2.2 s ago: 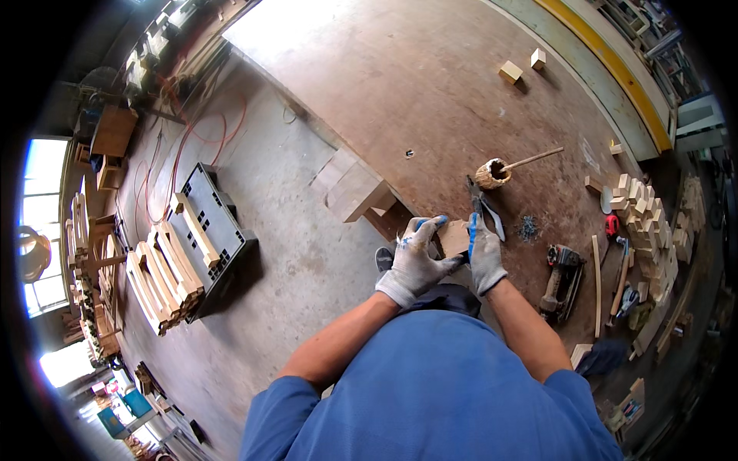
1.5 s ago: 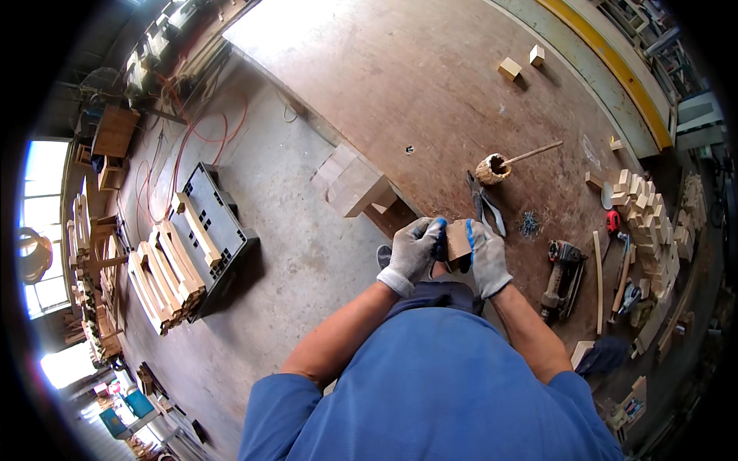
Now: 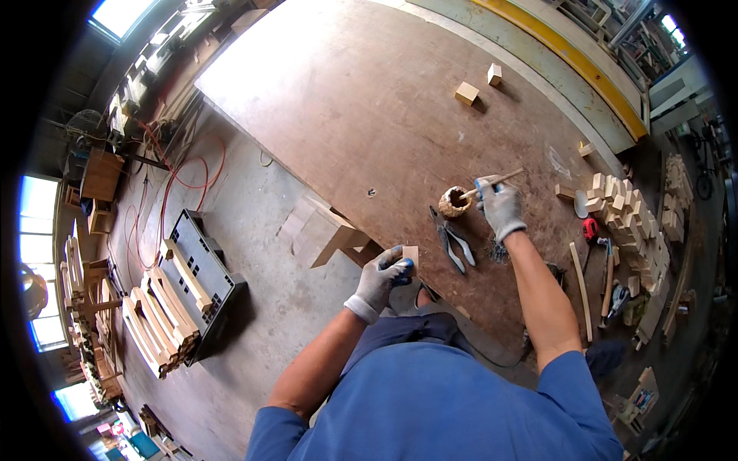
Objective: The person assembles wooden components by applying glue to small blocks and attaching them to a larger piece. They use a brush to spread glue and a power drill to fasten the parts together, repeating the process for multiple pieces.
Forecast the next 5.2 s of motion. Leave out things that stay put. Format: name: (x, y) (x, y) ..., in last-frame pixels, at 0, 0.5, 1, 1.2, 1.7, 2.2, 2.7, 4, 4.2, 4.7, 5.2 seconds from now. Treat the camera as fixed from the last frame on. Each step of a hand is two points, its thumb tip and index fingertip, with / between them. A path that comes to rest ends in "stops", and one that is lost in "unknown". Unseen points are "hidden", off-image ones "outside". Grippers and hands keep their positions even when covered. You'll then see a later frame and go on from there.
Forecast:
small wooden block: (409, 258) (418, 239) (422, 233) (424, 228) (435, 223) (438, 226) (435, 222) (425, 222) stops
long wooden glue stick: (492, 183) (498, 193) (506, 201) (510, 203) (509, 215) (501, 219) (498, 237) (490, 254) (491, 253) (484, 277) (483, 272)
left hand: (406, 260)/(406, 249) (401, 237)/(415, 236) (401, 228)/(420, 229) (404, 223)/(424, 223) (416, 216)/(436, 216) (417, 218)/(440, 219) (411, 216)/(436, 216) (400, 216)/(427, 214) stops
right hand: (480, 180)/(479, 185) (490, 186)/(486, 191) (510, 192)/(501, 197) (517, 194)/(508, 198) (528, 205)/(514, 207) (517, 210)/(504, 210) (505, 231)/(494, 226) (492, 254)/(487, 248) (495, 254)/(490, 250) (491, 276)/(483, 271) (487, 270)/(479, 266)

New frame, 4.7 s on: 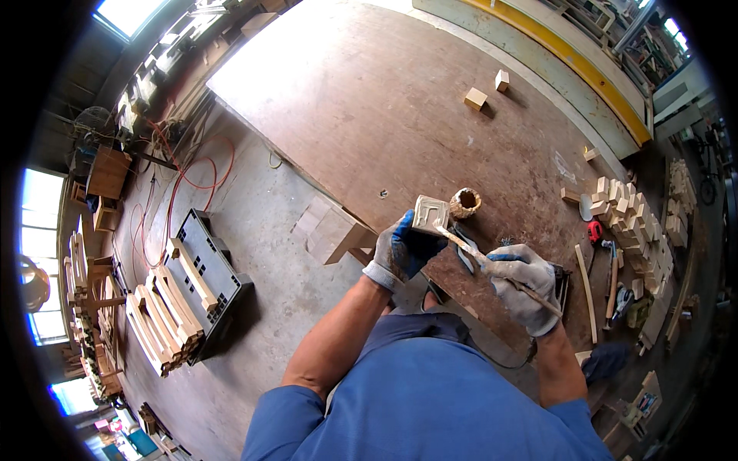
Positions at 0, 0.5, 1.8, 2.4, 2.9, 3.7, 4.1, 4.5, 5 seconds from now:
small wooden block: (431, 217) (432, 218) (433, 223) (432, 223) (433, 224) (433, 225) (431, 221) (425, 219) (401, 284)
long wooden glue stick: (496, 269) (495, 264) (508, 263) (509, 252) (505, 243) (516, 234) (519, 239) (536, 209) (495, 195)
left hand: (408, 210)/(434, 208) (410, 212)/(435, 210) (408, 216)/(435, 216) (409, 217)/(435, 214) (408, 218)/(435, 217) (405, 218)/(433, 214) (405, 215)/(432, 212) (399, 215)/(426, 210) (375, 288)/(397, 266)
right hand: (500, 272)/(493, 266) (497, 266)/(489, 261) (508, 265)/(498, 261) (510, 255)/(502, 250) (515, 246)/(505, 237) (530, 232)/(519, 226) (528, 237)/(518, 231) (538, 205)/(531, 201) (480, 196)/(479, 194)

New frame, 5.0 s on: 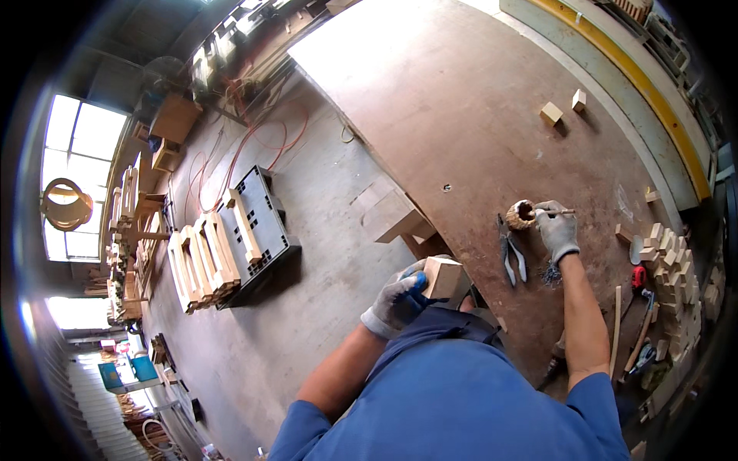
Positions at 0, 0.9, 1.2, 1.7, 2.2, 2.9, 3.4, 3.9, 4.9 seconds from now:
small wooden block: (443, 278) (384, 216) (385, 214) (391, 217) stops
pneumatic nail gun: (559, 348) (559, 348) (559, 348) (559, 348) (559, 348) (559, 348) (559, 348) (578, 320) (524, 263)
left hand: (416, 276)/(443, 260) (368, 223)/(392, 199) (373, 219)/(399, 199) (374, 220)/(400, 202) stops
right hand: (537, 210)/(537, 209) (492, 310)/(525, 291) (487, 313)/(520, 293) (486, 314)/(520, 293) (486, 313)/(520, 292) (486, 313)/(520, 292) (536, 321)/(559, 313) (561, 336)/(587, 331) (520, 319)/(530, 307)

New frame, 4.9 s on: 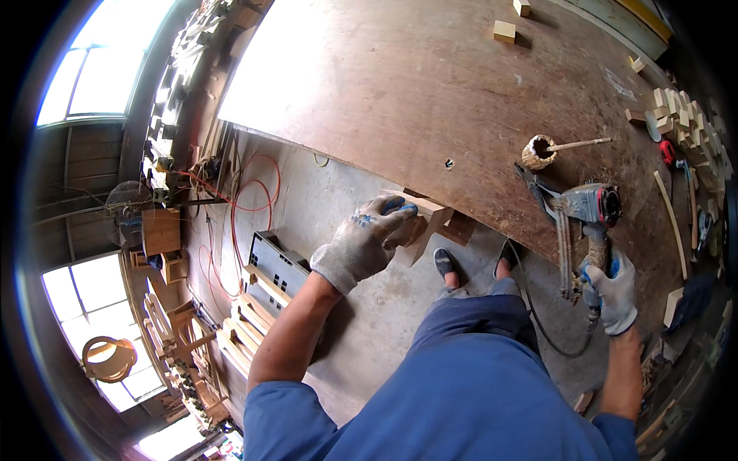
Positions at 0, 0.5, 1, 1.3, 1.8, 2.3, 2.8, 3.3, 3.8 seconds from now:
pneumatic nail gun: (587, 228) (525, 247) (492, 250) (481, 247) (471, 247) (473, 248) (470, 263) stops
right hand: (589, 268)/(592, 248) (514, 275)/(516, 255) (497, 281)/(491, 259) (490, 275)/(485, 260) (485, 270)/(482, 265) (485, 272)/(483, 267) (481, 288)/(480, 272) stops

